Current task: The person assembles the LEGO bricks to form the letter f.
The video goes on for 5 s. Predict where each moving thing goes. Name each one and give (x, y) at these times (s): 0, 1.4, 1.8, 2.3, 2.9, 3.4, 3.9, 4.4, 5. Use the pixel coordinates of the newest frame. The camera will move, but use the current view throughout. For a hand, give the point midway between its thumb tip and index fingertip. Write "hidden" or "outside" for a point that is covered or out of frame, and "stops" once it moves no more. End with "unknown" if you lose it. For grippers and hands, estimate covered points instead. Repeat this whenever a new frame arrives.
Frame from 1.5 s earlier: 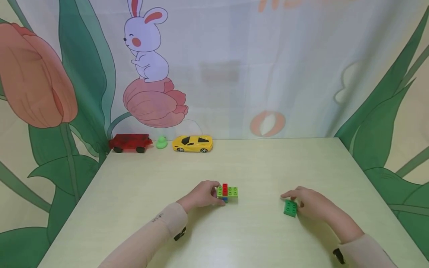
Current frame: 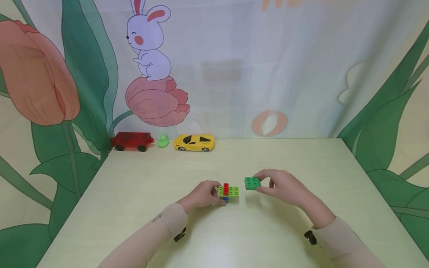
green LEGO brick: (252, 183) (230, 185) (231, 186) (232, 184) (235, 172) (235, 169) (236, 169) (234, 170) (232, 178)
multicolored LEGO brick stack: (227, 193) (226, 195) (226, 195) (227, 193) (231, 185) (231, 181) (234, 181) (232, 182) (230, 189)
right hand: (252, 181) (231, 182) (231, 183) (233, 181) (236, 171) (237, 167) (238, 166) (237, 168) (235, 174)

